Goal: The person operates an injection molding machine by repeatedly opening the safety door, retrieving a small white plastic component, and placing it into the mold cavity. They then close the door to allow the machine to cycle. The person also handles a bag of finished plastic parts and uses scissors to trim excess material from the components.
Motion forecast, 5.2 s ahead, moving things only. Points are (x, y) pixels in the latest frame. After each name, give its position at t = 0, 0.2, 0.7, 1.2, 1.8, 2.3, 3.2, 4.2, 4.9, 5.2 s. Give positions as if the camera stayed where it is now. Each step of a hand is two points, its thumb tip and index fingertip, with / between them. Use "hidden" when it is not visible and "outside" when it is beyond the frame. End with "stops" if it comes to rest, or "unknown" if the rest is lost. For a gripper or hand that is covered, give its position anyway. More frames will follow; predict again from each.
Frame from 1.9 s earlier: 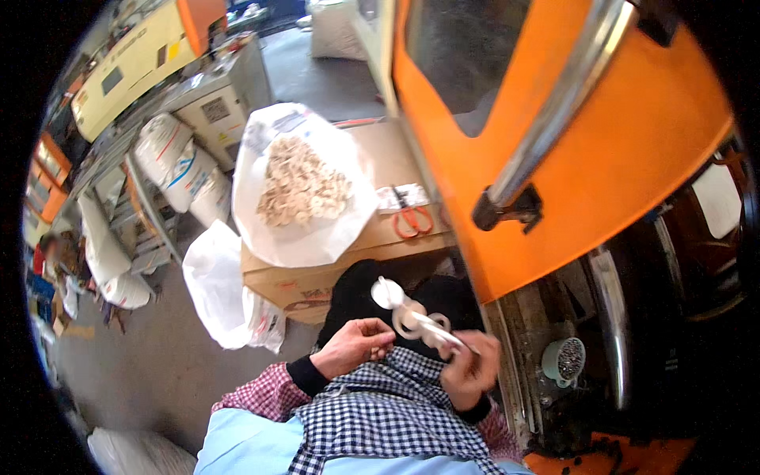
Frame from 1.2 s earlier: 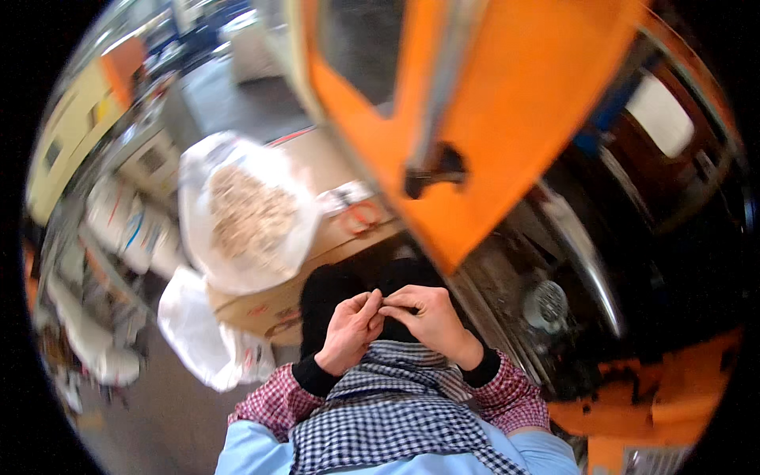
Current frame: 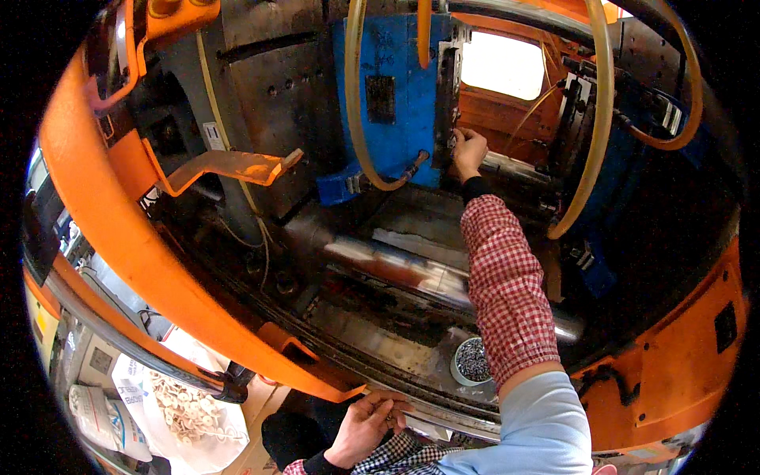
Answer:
left hand: (389, 402)/(403, 398) (387, 402)/(402, 399) (379, 398)/(393, 406) (372, 343)/(396, 353) (396, 371)/(392, 347) (384, 366)/(403, 379) (369, 343)/(394, 358) (397, 387)/(407, 376) (375, 375)/(390, 375) (357, 361)/(388, 372)
right hand: (458, 130)/(462, 131) (454, 130)/(458, 131) (452, 137)/(453, 129) (390, 326)/(391, 312) (458, 134)/(459, 133) (456, 110)/(459, 111) (389, 357)/(388, 343) (459, 88)/(464, 88) (435, 134)/(433, 129) (376, 381)/(378, 366)

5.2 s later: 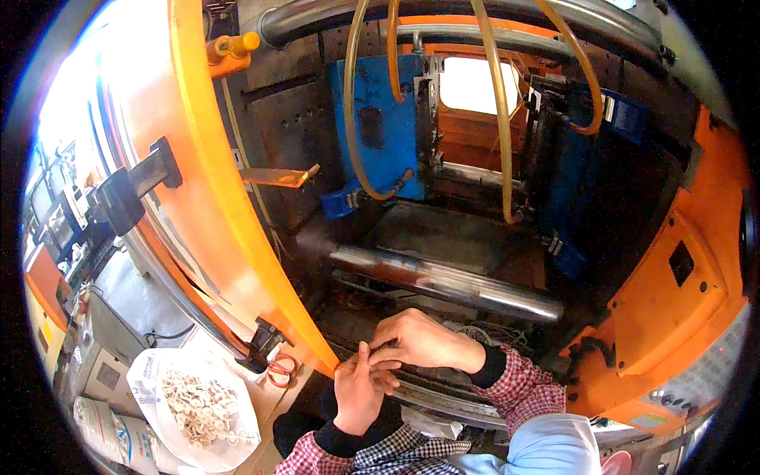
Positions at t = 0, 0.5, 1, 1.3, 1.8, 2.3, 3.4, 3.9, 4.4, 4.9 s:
orange sliding safety door: (190, 202) (190, 202) (190, 202) (190, 202) (190, 202) (190, 202) (190, 202) (198, 210) (334, 276) (391, 318)
left hand: (359, 345)/(386, 355) (358, 361)/(391, 364) (364, 375)/(388, 377) (362, 374)/(387, 375) (364, 380)/(387, 381) (366, 385)/(388, 384) (310, 419)/(291, 406) (251, 329)/(257, 333) (470, 435)/(461, 421) (616, 445)/(612, 426)
right hand: (376, 359)/(377, 347) (439, 144)/(441, 139) (434, 91)/(437, 92) (433, 92)/(436, 93) (430, 111)/(427, 97) (437, 131)/(431, 116) (432, 162)/(432, 152) (338, 411)/(325, 404) (348, 459)/(349, 456) (360, 461)/(357, 457)

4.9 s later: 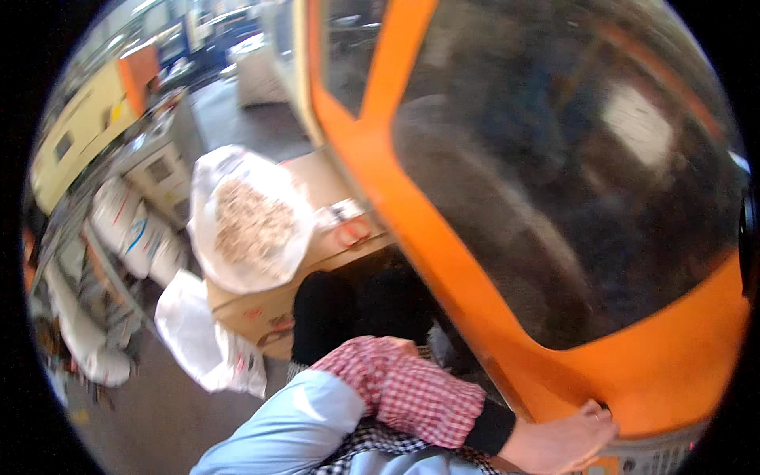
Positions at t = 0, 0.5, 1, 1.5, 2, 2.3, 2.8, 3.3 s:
white plastic sprue with round parts: (272, 264) (272, 264) (269, 262) (267, 289) (254, 298) (251, 301) (245, 287) (263, 290)
orange sliding safety door: (534, 214) (469, 199) (402, 183) stops
left hand: (589, 464)/(597, 444) (580, 466)/(612, 420) (304, 342)/(309, 346) (265, 299)/(272, 296) (260, 309)/(265, 310) (263, 314)/(267, 314) (253, 300)/(252, 296) (271, 300)/(276, 302)
right hand: (365, 350)/(365, 345) (331, 301)/(328, 295) (263, 250)/(267, 246) (286, 260)/(277, 265) (301, 303)/(290, 305) (292, 307)/(293, 301) (266, 236)/(270, 247) (283, 299)/(276, 295)

